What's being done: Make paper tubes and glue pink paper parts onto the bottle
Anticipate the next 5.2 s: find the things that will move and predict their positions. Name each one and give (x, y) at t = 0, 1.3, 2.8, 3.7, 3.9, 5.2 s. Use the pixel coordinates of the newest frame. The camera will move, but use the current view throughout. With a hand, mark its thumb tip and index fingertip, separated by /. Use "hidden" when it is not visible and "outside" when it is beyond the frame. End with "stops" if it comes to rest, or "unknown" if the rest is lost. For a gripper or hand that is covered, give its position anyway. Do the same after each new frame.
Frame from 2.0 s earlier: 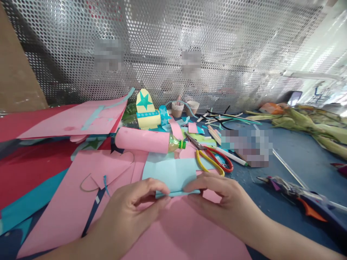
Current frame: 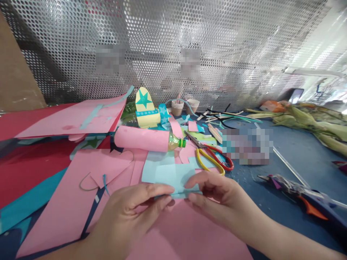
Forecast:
light blue paper piece: (178, 183) (173, 177) (166, 176) (172, 176) (173, 177) (173, 181)
left hand: (168, 198)/(174, 196) (168, 192)/(168, 186) (166, 197)/(167, 188) (164, 199)/(167, 192) (164, 196)/(168, 192) (171, 200)/(178, 195)
right hand: (187, 198)/(186, 193) (197, 186)/(187, 185) (185, 195)/(185, 183) (187, 192)/(183, 190) (184, 191)/(185, 189) (192, 186)/(191, 188)

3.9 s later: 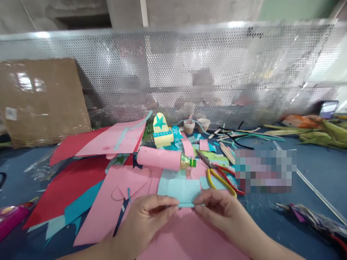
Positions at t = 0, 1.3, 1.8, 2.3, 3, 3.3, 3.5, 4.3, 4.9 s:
light blue paper piece: (184, 194) (183, 197) (185, 194) (186, 193) (187, 198) (187, 197) (187, 199) (185, 196) (187, 203)
left hand: (177, 210)/(180, 207) (181, 211)/(187, 209) (180, 216)/(182, 208) (176, 209)/(180, 205) (177, 212)/(177, 209) (179, 206)/(170, 184) (183, 211)/(185, 206) (182, 205)/(182, 214) (182, 213)/(186, 215)
right hand: (193, 207)/(195, 206) (199, 203)/(199, 205) (197, 205)/(197, 207) (197, 207)/(199, 208) (195, 212)/(199, 215) (195, 211)/(201, 216) (195, 210)/(199, 214) (195, 211)/(196, 209) (196, 210)/(199, 214)

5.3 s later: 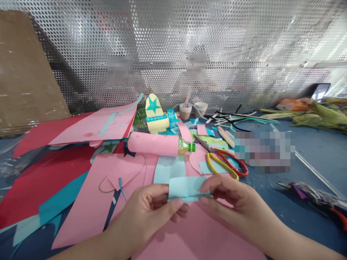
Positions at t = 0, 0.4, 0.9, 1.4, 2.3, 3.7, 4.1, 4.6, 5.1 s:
light blue paper piece: (188, 188) (188, 194) (188, 198) (187, 193) (188, 185) (189, 190) (191, 197) (191, 200) (197, 213)
left hand: (184, 202)/(189, 203) (187, 208)/(191, 212) (187, 204)/(192, 210) (185, 199)/(191, 206) (177, 186)/(188, 197) (185, 201)/(188, 197) (181, 202)/(191, 197) (178, 214)/(192, 211) (181, 228)/(191, 221)
right hand: (201, 199)/(201, 198) (201, 206)/(201, 204) (200, 210)/(193, 209) (200, 204)/(199, 206) (201, 192)/(200, 192) (202, 195)/(201, 188) (202, 194)/(201, 192) (201, 204)/(200, 197) (199, 217)/(204, 212)

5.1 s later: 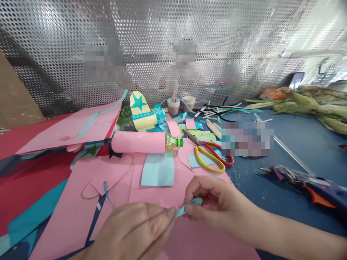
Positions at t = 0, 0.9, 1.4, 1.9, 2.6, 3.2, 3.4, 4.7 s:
light blue paper piece: (181, 211) (176, 222) (180, 217) (177, 205) (179, 205) (187, 179) (183, 176) (184, 196)
left hand: (165, 229)/(176, 220) (168, 218)/(173, 232) (162, 228)/(181, 230) (166, 208)/(171, 215) (170, 211)/(181, 215) (190, 185)/(196, 188) (185, 181)/(191, 176) (202, 183)/(199, 192)
right hand: (183, 215)/(189, 208) (188, 220)/(185, 216) (185, 219)/(188, 207) (190, 185)/(186, 194) (187, 205)/(184, 204) (206, 181)/(192, 163) (205, 182)/(187, 163) (181, 216)/(180, 167)

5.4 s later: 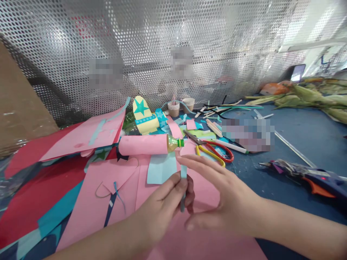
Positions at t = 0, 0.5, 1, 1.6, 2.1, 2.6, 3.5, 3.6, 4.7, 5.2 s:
light blue paper piece: (183, 186) (185, 186) (184, 190) (184, 180) (184, 186) (180, 163) (180, 175) (180, 176) (180, 180) (180, 183)
left hand: (191, 178)/(190, 191) (198, 183)/(193, 198) (197, 184)/(191, 202) (190, 180)/(187, 203) (184, 186)/(192, 196) (179, 164)/(179, 170) (173, 168)/(169, 165) (173, 169)/(170, 165) (186, 170)/(179, 173) (185, 172)/(181, 173)
right hand: (183, 214)/(177, 162) (192, 179)/(181, 171) (192, 180)/(177, 172) (190, 178)/(184, 177) (191, 186)/(192, 183) (190, 168)/(200, 172) (182, 190)/(192, 194) (182, 192)/(193, 195) (178, 203)/(191, 201) (180, 212)/(192, 208)

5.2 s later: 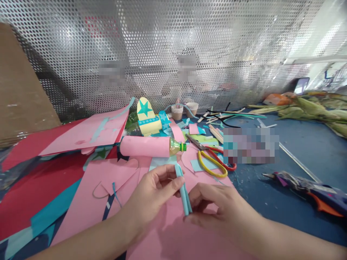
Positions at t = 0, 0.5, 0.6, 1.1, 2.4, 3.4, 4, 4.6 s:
light blue paper piece: (183, 189) (183, 190) (182, 190) (182, 190) (183, 201) stops
dark blue hot glue gun: (317, 194) (317, 194) (317, 194) (323, 196) (249, 207) (243, 202) (241, 209) (240, 209)
left hand: (189, 178)/(184, 178) (185, 178)/(175, 166) (184, 179)/(173, 167) (185, 181)/(171, 168) (184, 191)/(180, 181) stops
right hand: (182, 220)/(194, 216) (184, 221)/(191, 219) (197, 209)/(200, 210) (312, 202)/(335, 213) (240, 226)/(236, 214) (247, 238)/(237, 219) (244, 234)/(233, 216) (246, 222)/(231, 206)

